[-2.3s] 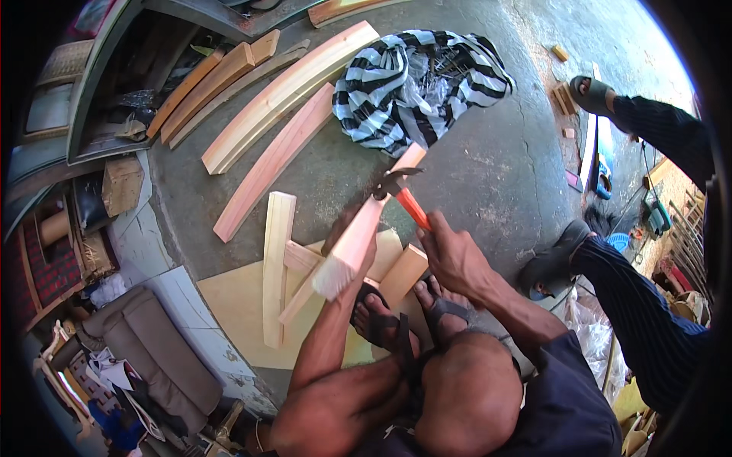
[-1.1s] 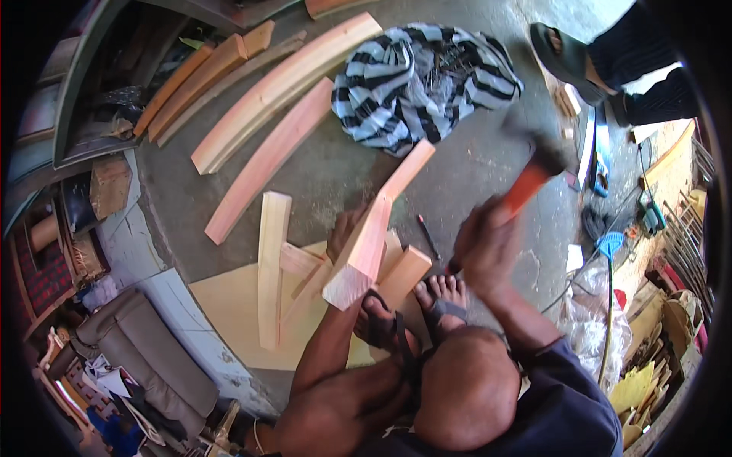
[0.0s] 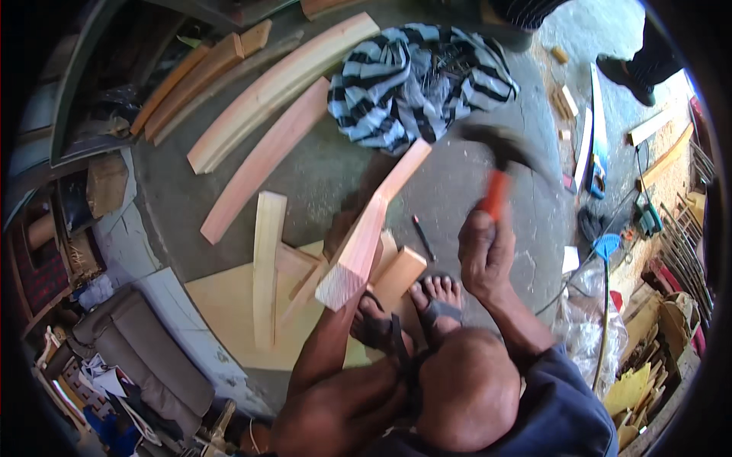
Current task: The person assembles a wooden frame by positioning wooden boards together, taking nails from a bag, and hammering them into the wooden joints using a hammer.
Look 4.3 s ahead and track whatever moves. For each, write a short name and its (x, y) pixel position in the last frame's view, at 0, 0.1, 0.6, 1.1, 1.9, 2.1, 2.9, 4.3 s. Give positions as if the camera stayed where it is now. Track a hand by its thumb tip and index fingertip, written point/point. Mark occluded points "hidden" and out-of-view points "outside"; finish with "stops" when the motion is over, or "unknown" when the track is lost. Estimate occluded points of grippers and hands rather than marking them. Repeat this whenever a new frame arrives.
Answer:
claw hammer with orange handle: (495, 194) (418, 217) (477, 216) (448, 213) (524, 237) stops
T-shaped wooden assembly: (368, 223) (369, 223) (376, 222) (368, 224) (357, 272) (341, 259) (361, 306) (373, 307)
left hand: (378, 220)/(368, 215) (380, 221)/(368, 215) (381, 224)/(371, 222) (382, 223)/(370, 215) (357, 281)/(340, 267) (333, 269)/(312, 259) (370, 332)/(342, 308) (302, 406)/(294, 404)
right hand: (460, 225)/(464, 228) (440, 235)/(448, 234) (438, 234)/(445, 228) (447, 238)/(455, 235) (408, 254)/(387, 222) (388, 252)/(371, 218) (414, 276)/(384, 262) (416, 266)/(418, 237)

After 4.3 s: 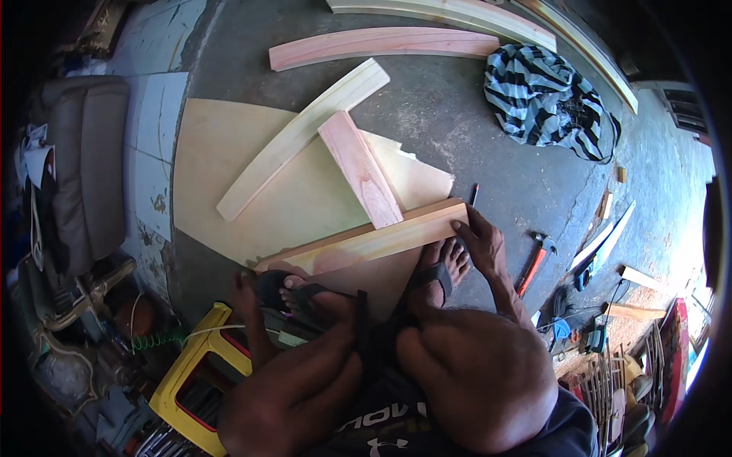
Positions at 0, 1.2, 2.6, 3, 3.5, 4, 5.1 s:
claw hammer with orange handle: (533, 268) (533, 268) (529, 247) (503, 168) (556, 180) (560, 234) (633, 159)
T-shaped wooden assembly: (389, 234) (392, 237) (546, 110) (508, 87) (515, 100) (494, 111) (478, 132)
left hand: (228, 300)/(217, 294) (233, 355)/(233, 350) (546, 70)/(508, 6) (515, 105)/(478, 47) (528, 106)/(479, 43) (478, 100)/(435, 32) (521, 171)/(513, 132)
right hand: (453, 224)/(466, 203) (462, 223)/(470, 207) (518, 259)/(531, 239) (487, 202)/(507, 163) (513, 204)/(534, 180) (552, 215)/(544, 217) (608, 183)/(619, 175)

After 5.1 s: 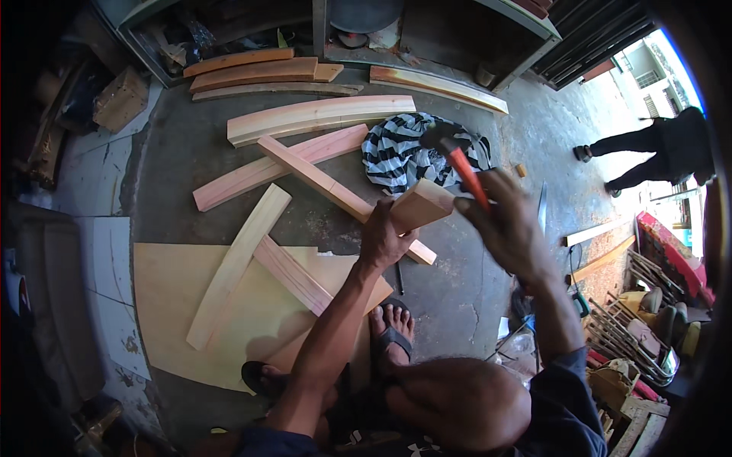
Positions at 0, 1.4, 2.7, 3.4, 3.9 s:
claw hammer with orange handle: (469, 177) (489, 287) (480, 288) stops
T-shaped wooden assembly: (372, 214) (380, 220) (340, 323) stops
left hand: (417, 226)/(398, 200) (367, 225)/(373, 216) (332, 337)/(323, 329) (322, 353)/(308, 329) (318, 353)/(306, 330)
right hand: (464, 203)/(475, 190) (483, 284)/(484, 297) (387, 299)/(389, 275) stops

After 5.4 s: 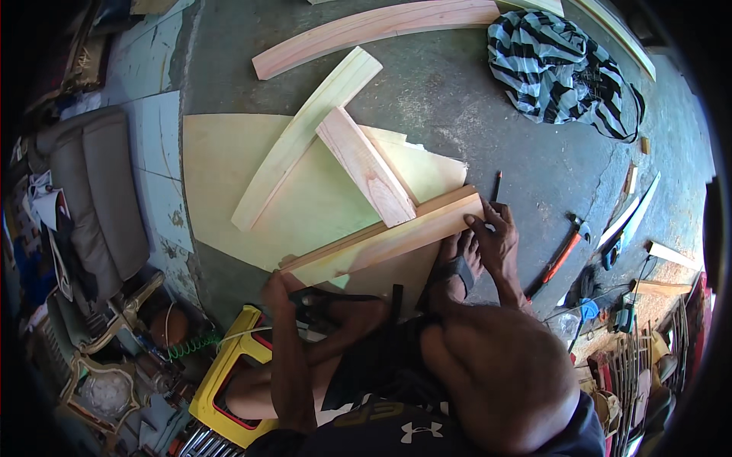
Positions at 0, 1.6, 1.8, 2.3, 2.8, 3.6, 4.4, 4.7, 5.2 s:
long pink wooden board: (373, 24) (373, 24) (380, 23) (310, 66) (314, 122) (299, 139) stops
left hand: (276, 269)/(283, 280) (336, 104)/(301, 97) (311, 60)/(300, 31) (243, 148)/(229, 117) (271, 196)/(249, 171) (233, 213)/(243, 213) (238, 216)/(241, 216) stops
right hand: (471, 218)/(481, 197) (469, 224)/(480, 201) (469, 225)/(480, 200) (473, 222)/(482, 198) (478, 218)/(486, 196) (373, 43)/(381, 36) (382, 36)/(381, 39) (374, 62)/(373, 46) (374, 56)/(366, 43)

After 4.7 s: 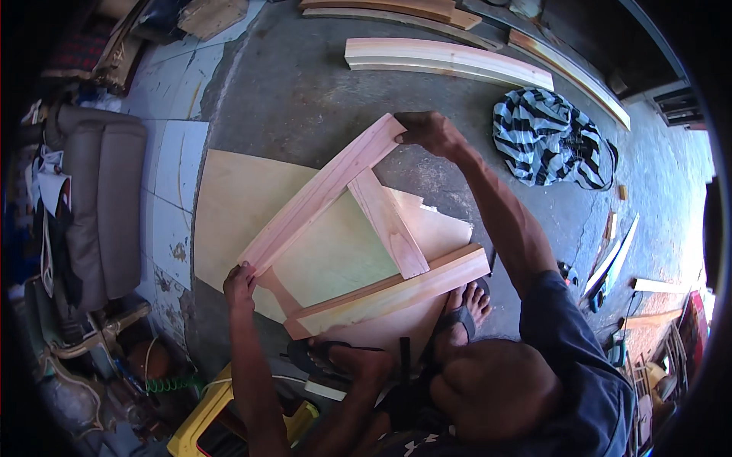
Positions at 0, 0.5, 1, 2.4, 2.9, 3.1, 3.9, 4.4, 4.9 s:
long pink wooden board: (320, 191) (320, 188) (320, 188) (332, 180) (328, 176) (328, 175) (329, 175) (337, 170) (331, 177)
left hand: (243, 262)/(244, 263) (242, 263)/(243, 262) (243, 262)/(244, 261) (355, 178)/(332, 153) (345, 177)/(321, 154) (344, 177)/(320, 154) (359, 176)/(322, 160) (346, 190)/(322, 156) (338, 194)/(323, 167)
right hand: (398, 131)/(396, 116) (399, 126)/(391, 114) (399, 125)/(392, 116) (403, 131)/(399, 121) (432, 290)/(421, 255) (432, 279)/(421, 254) (393, 204)/(401, 182) (386, 143)/(395, 132) (360, 194)/(365, 183)

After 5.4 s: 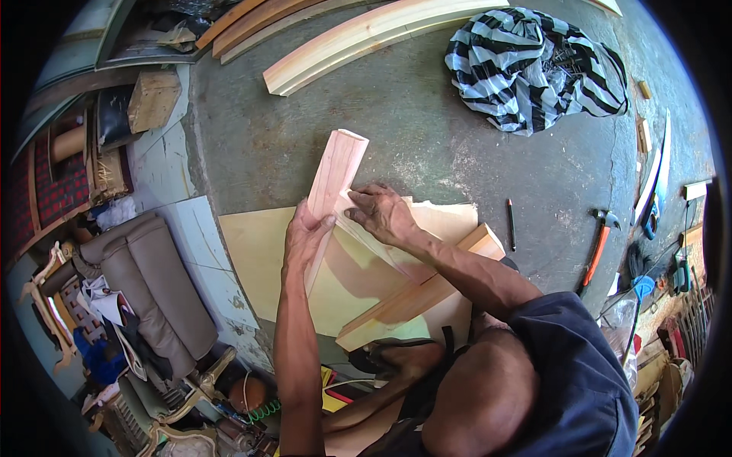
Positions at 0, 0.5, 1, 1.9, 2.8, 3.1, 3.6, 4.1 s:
long pink wooden board: (324, 206) (321, 206) (326, 208) (328, 200) (323, 201) (316, 210) (321, 208) (342, 204)
dark pencil: (511, 225) (510, 227) (373, 187) (398, 171) (430, 174) stops
small metal nail: hidden hidden hidden hidden hidden (557, 75) (525, 90) hidden
left hand: (338, 216)/(318, 193) (340, 208)/(320, 193) (342, 205)/(325, 192) (347, 206)/(329, 193) (335, 212)/(325, 197) (329, 220)/(314, 211) (326, 227)/(298, 201) (341, 221)/(322, 195)
right hand: (352, 213)/(354, 195) (508, 205)/(523, 206) (385, 185)/(381, 178) (409, 173)/(410, 171) (552, 65)/(554, 60) (562, 79)/(552, 77) (528, 87)/(523, 83) unknown

